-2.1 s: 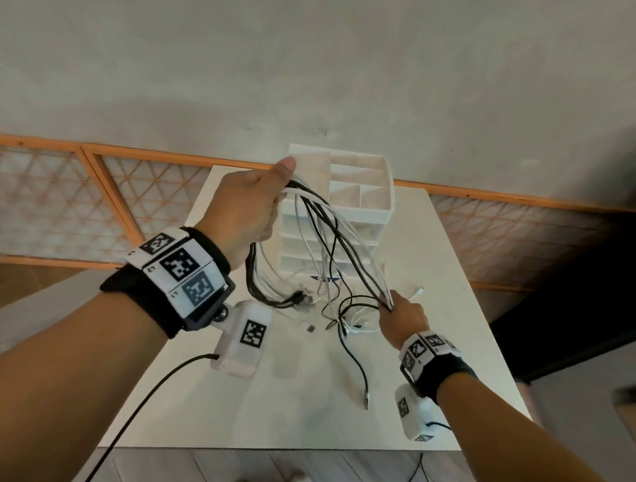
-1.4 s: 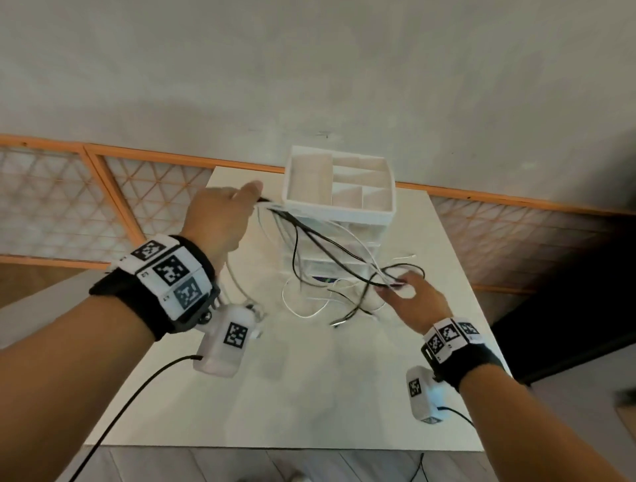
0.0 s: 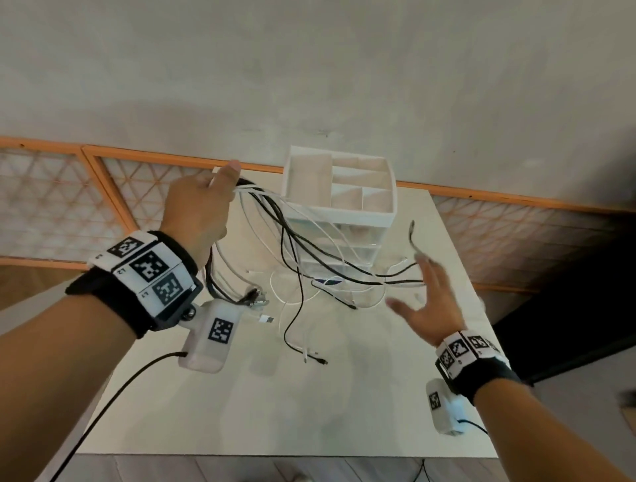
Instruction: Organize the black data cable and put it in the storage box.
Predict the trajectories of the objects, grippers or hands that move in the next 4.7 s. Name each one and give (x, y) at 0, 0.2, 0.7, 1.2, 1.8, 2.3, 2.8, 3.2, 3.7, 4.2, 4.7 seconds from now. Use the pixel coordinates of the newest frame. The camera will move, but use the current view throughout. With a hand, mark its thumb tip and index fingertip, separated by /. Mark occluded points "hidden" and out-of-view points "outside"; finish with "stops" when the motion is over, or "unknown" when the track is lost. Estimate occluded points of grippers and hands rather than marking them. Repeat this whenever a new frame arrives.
bundle of black and white data cables: (278, 217) (296, 237) (302, 240) (299, 196) (302, 236) (308, 244) (299, 227) (314, 248) (313, 200) (328, 225) (317, 210)
left hand: (236, 162)/(223, 194) (272, 181)/(252, 223) (294, 194)/(266, 232) (256, 129)/(242, 171) (280, 179)/(261, 211) (301, 195)/(281, 231) (274, 171)/(259, 206) (320, 201)/(310, 227) (284, 158)/(294, 194) (330, 189)/(294, 218) (289, 176)/(246, 198)
right hand: (390, 297)/(419, 253) (385, 316)/(382, 285) (302, 284)/(313, 283) (357, 318)/(362, 311) (401, 298)/(400, 269) (313, 269)/(315, 263) (392, 279)/(402, 274) (321, 251)/(324, 253) (407, 278)/(398, 265) (309, 227)/(317, 217) (418, 255)/(410, 254)

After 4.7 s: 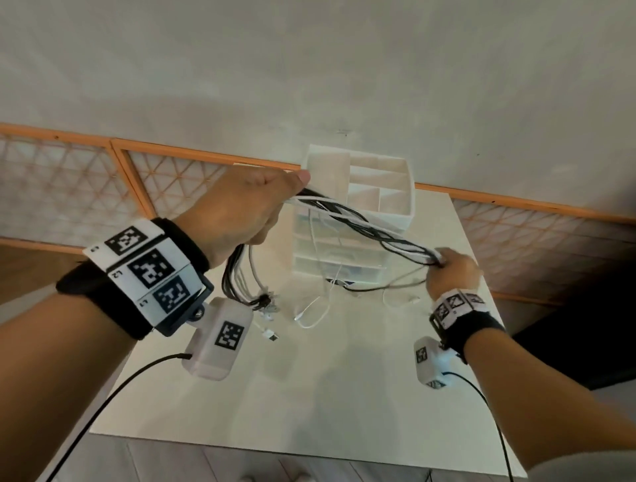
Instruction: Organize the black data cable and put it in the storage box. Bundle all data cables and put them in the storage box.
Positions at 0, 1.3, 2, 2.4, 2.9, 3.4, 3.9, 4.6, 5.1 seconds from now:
bundle of black and white data cables: (333, 210) (364, 214) (367, 276) (363, 308) (390, 356) (387, 364) (305, 333) (306, 323) (315, 325)
left hand: (305, 175)/(261, 195) (299, 226)/(280, 275) (314, 251)/(289, 276) (346, 314)/(316, 313) (301, 375)/(286, 396) (311, 365)/(298, 369) (308, 346)/(301, 337) (300, 264)/(314, 316) (323, 285)/(312, 311)
right hand: (434, 261)/(426, 259) (447, 156)/(450, 171) (425, 302)/(421, 284) (367, 331)/(362, 289) (347, 375)/(355, 375) (294, 368)/(288, 343) (304, 333)/(294, 313) (310, 329)/(322, 327) (321, 327)/(324, 308)

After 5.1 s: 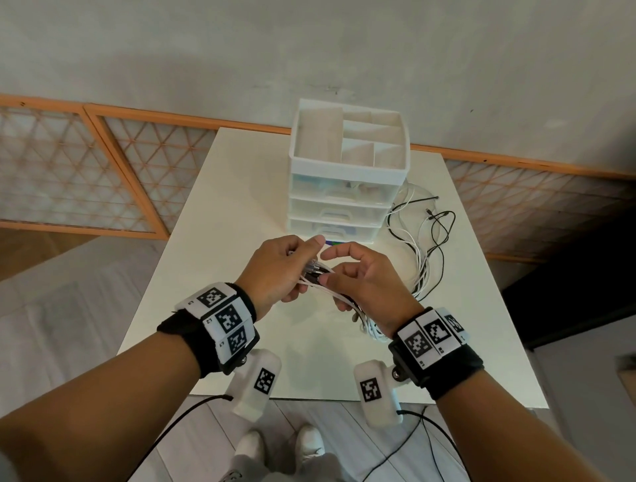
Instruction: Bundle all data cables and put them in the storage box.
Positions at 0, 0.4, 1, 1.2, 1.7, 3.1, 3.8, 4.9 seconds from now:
bundle of black and white data cables: (316, 275) (315, 274) (317, 268) (319, 268) (318, 271) (312, 200) (321, 227) (279, 249)
left hand: (322, 236)/(313, 263) (323, 239)/(315, 262) (322, 238)/(314, 255) (326, 243)/(319, 258) (303, 257)/(308, 271) (337, 192)/(325, 226) (330, 258)/(330, 251) (305, 193)/(292, 229)
right hand: (322, 277)/(324, 259) (315, 281)/(317, 253) (311, 276)/(316, 248) (307, 277)/(318, 247) (317, 274)/(315, 264) (328, 229)/(313, 229) (332, 230)/(315, 222) (350, 267)/(377, 283)

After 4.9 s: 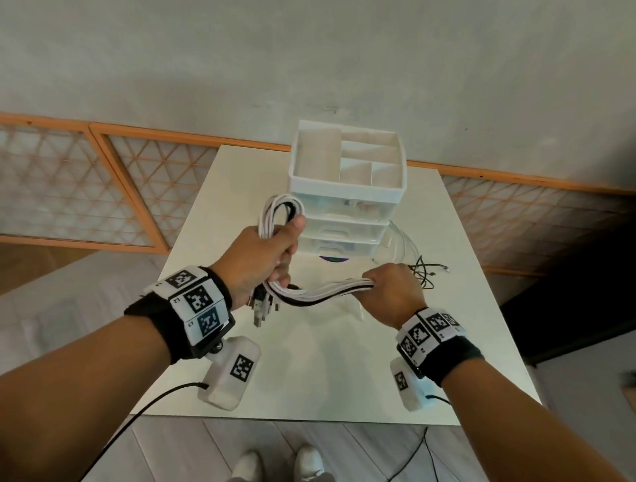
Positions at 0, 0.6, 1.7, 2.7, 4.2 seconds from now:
bundle of black and white data cables: (278, 268) (312, 278) (303, 243) (295, 246) (317, 228)
left hand: (304, 215)/(291, 250) (342, 268)/(311, 290) (335, 229)/(320, 263) (326, 246)/(323, 261) (348, 228)/(331, 246)
right hand: (349, 285)/(375, 302) (333, 285)/(349, 293) (339, 245)/(328, 248) (348, 282)/(342, 290) (294, 324)/(300, 298)

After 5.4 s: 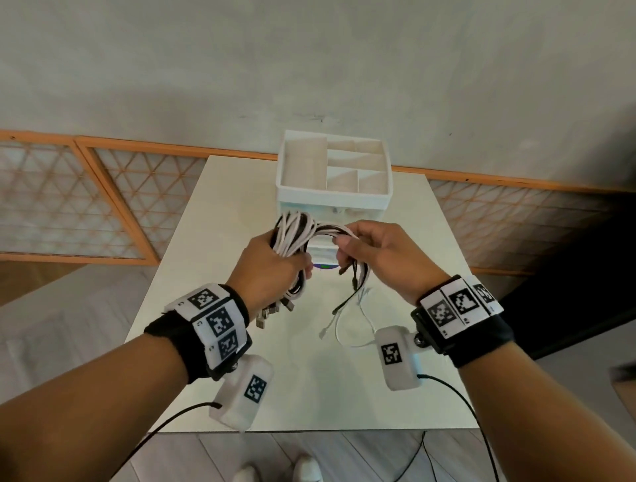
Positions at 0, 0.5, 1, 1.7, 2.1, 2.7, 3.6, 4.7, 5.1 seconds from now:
bundle of black and white data cables: (293, 246) (292, 247) (280, 259) (273, 245) (280, 249) (294, 242) (304, 263) (294, 261) (291, 259)
left hand: (305, 258)/(309, 258) (321, 218)/(317, 238) (309, 222)/(316, 254) (308, 232)/(301, 240) (311, 249)/(310, 257) (307, 260)/(304, 250) (323, 285)/(324, 272) (329, 258)/(335, 250) (320, 265)/(326, 251)
right hand: (336, 241)/(336, 251) (314, 247)/(295, 250) (297, 266)/(294, 258) (273, 297)/(281, 243) (335, 300)/(314, 301) (313, 322)/(318, 308) (327, 265)/(322, 265) (320, 238)/(322, 244) (312, 254)/(322, 241)

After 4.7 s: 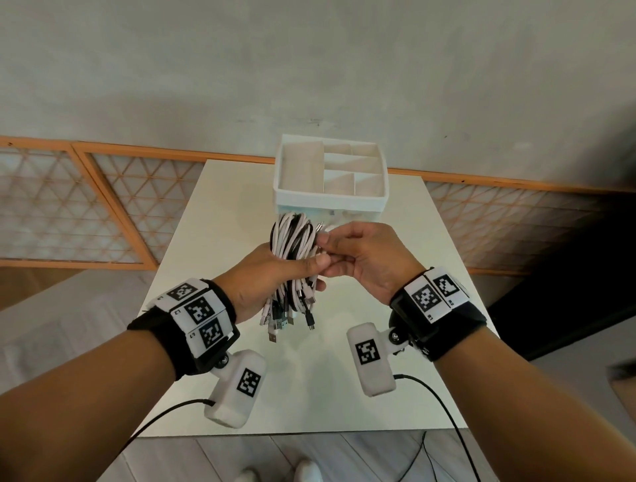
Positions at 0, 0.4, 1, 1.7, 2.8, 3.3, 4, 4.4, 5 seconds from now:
bundle of black and white data cables: (292, 263) (289, 262) (282, 260) (274, 258) (315, 230) (332, 242) (327, 239) (317, 238) (353, 244)
left hand: (327, 261)/(332, 253) (318, 268)/(324, 254) (305, 267)/(307, 257) (301, 248)/(310, 252) (330, 249)/(333, 235) (350, 254)/(345, 247) (342, 244)/(341, 240) (325, 247)/(316, 239) (323, 238)/(322, 238)
right hand: (318, 240)/(320, 246) (310, 257)/(320, 243) (339, 230)/(330, 235) (299, 255)/(303, 250) (301, 267)/(322, 218) (318, 275)/(335, 235) (313, 269)/(331, 233) (312, 267)/(322, 218) (348, 261)/(357, 230)

